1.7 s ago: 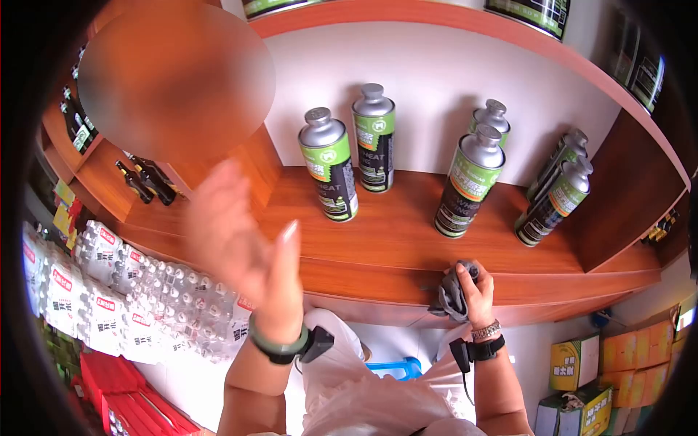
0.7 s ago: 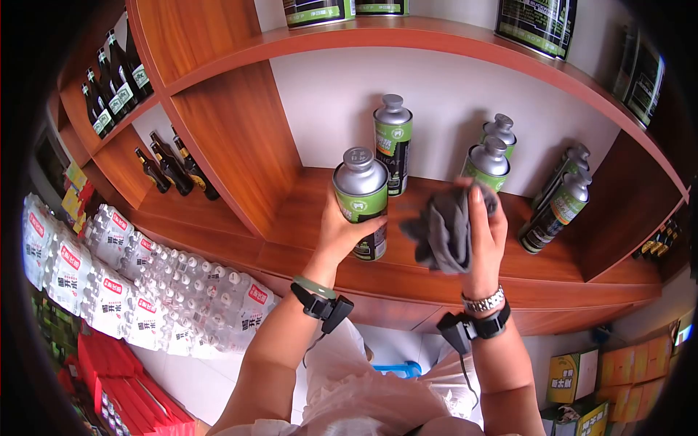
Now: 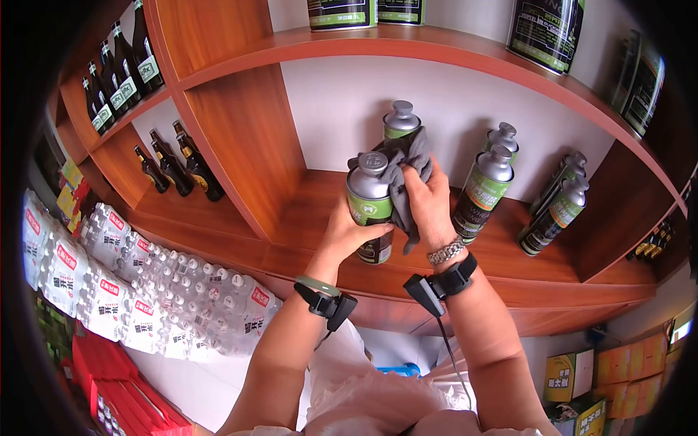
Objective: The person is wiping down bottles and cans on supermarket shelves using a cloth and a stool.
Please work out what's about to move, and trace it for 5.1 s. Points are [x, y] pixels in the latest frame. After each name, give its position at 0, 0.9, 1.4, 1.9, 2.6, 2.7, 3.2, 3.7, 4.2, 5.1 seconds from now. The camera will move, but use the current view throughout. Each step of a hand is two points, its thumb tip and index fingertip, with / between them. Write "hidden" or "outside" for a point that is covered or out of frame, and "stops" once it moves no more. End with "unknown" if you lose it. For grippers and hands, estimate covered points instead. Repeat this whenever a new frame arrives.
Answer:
gray cleaning cloth: [406, 174] [380, 168] [390, 173] [388, 166] [394, 150] [397, 162] [397, 172] [390, 173] [393, 193] [397, 209]
green and black beer can with silver cap: [372, 209] [365, 206] [360, 203] [362, 204] [364, 203] [364, 203] [366, 201] [358, 201] [362, 198] [367, 197]
left hand: [390, 226]/[364, 176] [381, 210]/[351, 158] [376, 212]/[348, 162] [377, 212]/[355, 162] [375, 214]/[360, 161] [375, 215]/[357, 160] [397, 207]/[350, 167] [380, 214]/[345, 159] [372, 215]/[350, 156] [380, 172]/[368, 143]
right hand: [405, 168]/[404, 155] [376, 185]/[391, 155] [381, 176]/[387, 153] [382, 172]/[388, 152] [388, 165]/[396, 144] [392, 157]/[391, 148] [383, 183]/[402, 159] [373, 184]/[389, 161] [397, 167]/[386, 175] [393, 202]/[383, 197]

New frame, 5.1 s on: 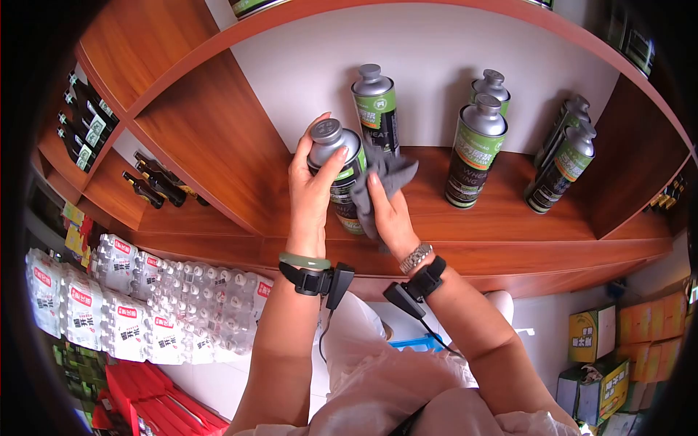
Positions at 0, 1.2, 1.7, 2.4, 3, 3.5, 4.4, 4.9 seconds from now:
gray cleaning cloth: [380, 183] [382, 208] [401, 196] [383, 215] [397, 193] [394, 184] [404, 193] [393, 206]
green and black beer can with silver cap: [340, 177] [344, 176] [350, 175] [349, 174] [357, 178] [362, 174] [365, 183] [360, 180]
left hand: [346, 148]/[329, 118] [346, 149]/[319, 116] [357, 162]/[347, 122] [352, 161]/[344, 111] [372, 164]/[352, 120] [374, 162]/[362, 115] [383, 156]/[361, 121] [371, 163]/[361, 127]
right hand: [371, 177]/[363, 172] [376, 191]/[378, 214] [396, 184]/[385, 186] [380, 197]/[383, 202] [396, 186]/[385, 184] [385, 174]/[380, 154] [409, 179]/[396, 178] [380, 175]/[374, 173]

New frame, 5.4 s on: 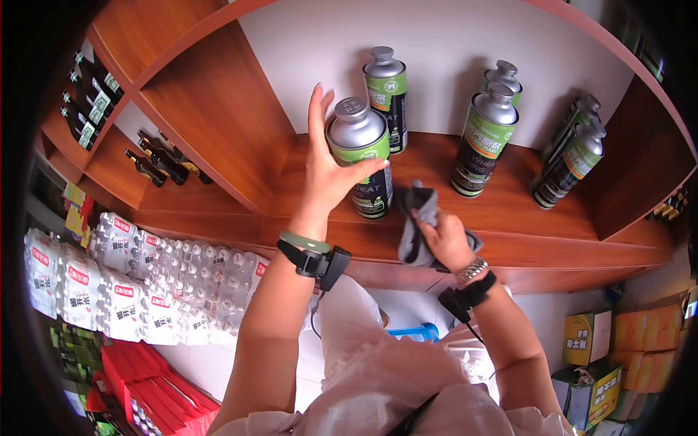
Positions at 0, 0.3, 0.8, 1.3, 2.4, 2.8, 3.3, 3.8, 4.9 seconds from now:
gray cleaning cloth: [420, 223] [429, 191] [376, 185] [332, 148] [493, 232] [516, 232] [518, 232] hidden [521, 233]
green and black beer can with silver cap: [361, 158] [361, 157] [251, 230] [236, 268] [325, 152] [367, 138] [365, 134] [362, 136] [359, 133]
left hand: [383, 156]/[326, 92] [385, 174]/[344, 130] [278, 243]/[250, 221] [259, 286]/[227, 255] [351, 152]/[303, 126] [392, 137]/[346, 112] [390, 137]/[342, 110] [388, 163]/[345, 125] [513, 149]/[472, 104]
right hand: [416, 221]/[424, 213] [430, 205]/[430, 179] [359, 204]/[353, 180] [315, 159]/[313, 142] [490, 253]/[472, 228] [505, 252]/[496, 223] [505, 252]/[497, 223] unknown

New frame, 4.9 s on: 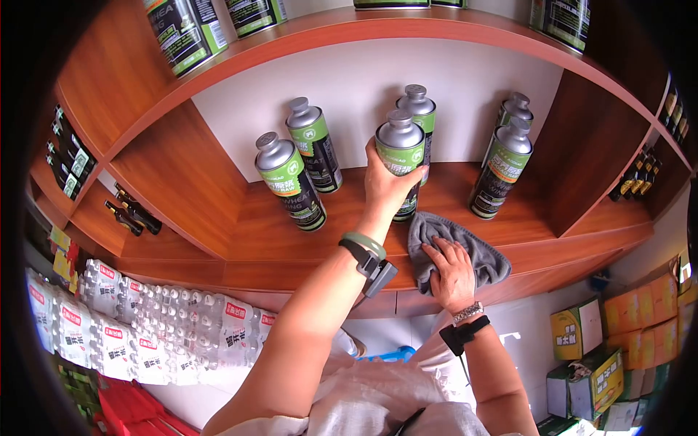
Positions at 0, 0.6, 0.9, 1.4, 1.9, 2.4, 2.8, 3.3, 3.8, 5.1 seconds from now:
gray cleaning cloth: [453, 249] [450, 257] [360, 191] [343, 187] [353, 167] [380, 233] [383, 232] [386, 276] [311, 194] [385, 156]
green and black beer can with silver cap: [400, 163] [350, 210] [341, 201] [345, 216] [346, 214] [344, 212] [344, 210] [345, 213] [349, 229] [349, 213]
left hand: [425, 170]/[380, 136] [374, 223]/[331, 183] [371, 216]/[328, 179] [369, 230]/[329, 181] [365, 238]/[333, 186] [365, 235]/[332, 188] [356, 233]/[329, 188] [364, 231]/[329, 187] [370, 222]/[348, 174] [364, 233]/[326, 173]
right hand: [439, 270]/[428, 245] [442, 250]/[436, 229] [362, 210]/[381, 163] [343, 191]/[341, 154] [368, 169]/[356, 163] [377, 230]/[379, 208] [378, 226]/[379, 208] [389, 286]/[387, 262] [340, 204]/[313, 168] [390, 132]/[374, 133]

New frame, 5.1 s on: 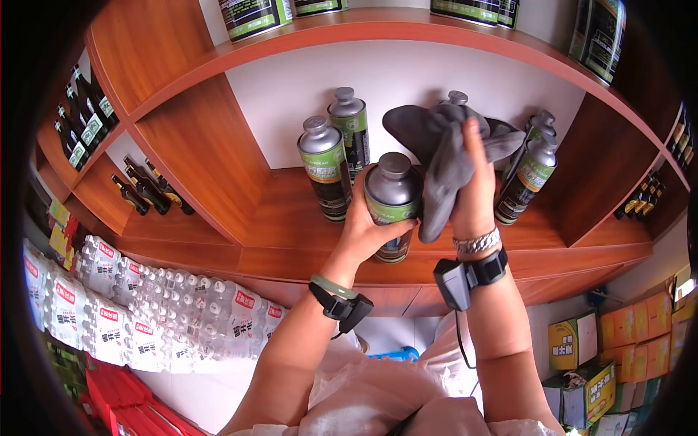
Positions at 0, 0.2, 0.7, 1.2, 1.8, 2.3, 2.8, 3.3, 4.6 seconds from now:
gray cleaning cloth: [447, 153] [386, 182] [424, 161] [406, 152] [416, 265] [400, 227] [436, 259] [434, 178] [431, 132]
green and black beer can with silver cap: [393, 205] [391, 213] [392, 201] [382, 203] [400, 205] [418, 185] [420, 185] [436, 179] [431, 164]
left hand: [413, 225]/[376, 163] [414, 218]/[380, 163] [414, 223]/[375, 163] [414, 220]/[378, 160] [414, 219]/[379, 161] [410, 166]/[409, 157] stops
right hand: [458, 131]/[437, 130] [396, 161]/[382, 145] [432, 137]/[425, 130] [410, 157]/[404, 140] [424, 258]/[421, 247] [390, 253]/[376, 233] [421, 279]/[413, 266] [421, 180]/[420, 164] [451, 152]/[442, 127]

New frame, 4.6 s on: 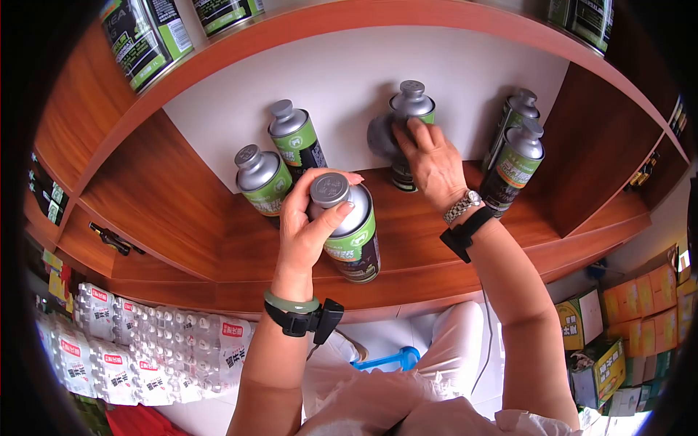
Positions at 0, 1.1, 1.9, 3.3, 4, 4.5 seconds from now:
gray cleaning cloth: [387, 136] [448, 259] [453, 259] [502, 267] [488, 268] [482, 266]
green and black beer can with silver cap: [347, 227] [344, 231] [396, 172] [403, 163] stops
green and black beer can with silver cap: [511, 169] [511, 169] [511, 169] [509, 167] [421, 211] [340, 247]
left hand: [352, 204]/[346, 181] [369, 265]/[318, 196] [419, 209]/[383, 173] [539, 173]/[505, 130] [461, 236]/[399, 161] [369, 266]/[311, 206]
right hand: [413, 156]/[399, 129] [435, 279]/[420, 259] [432, 281]/[431, 267] [464, 285]/[466, 273] stops

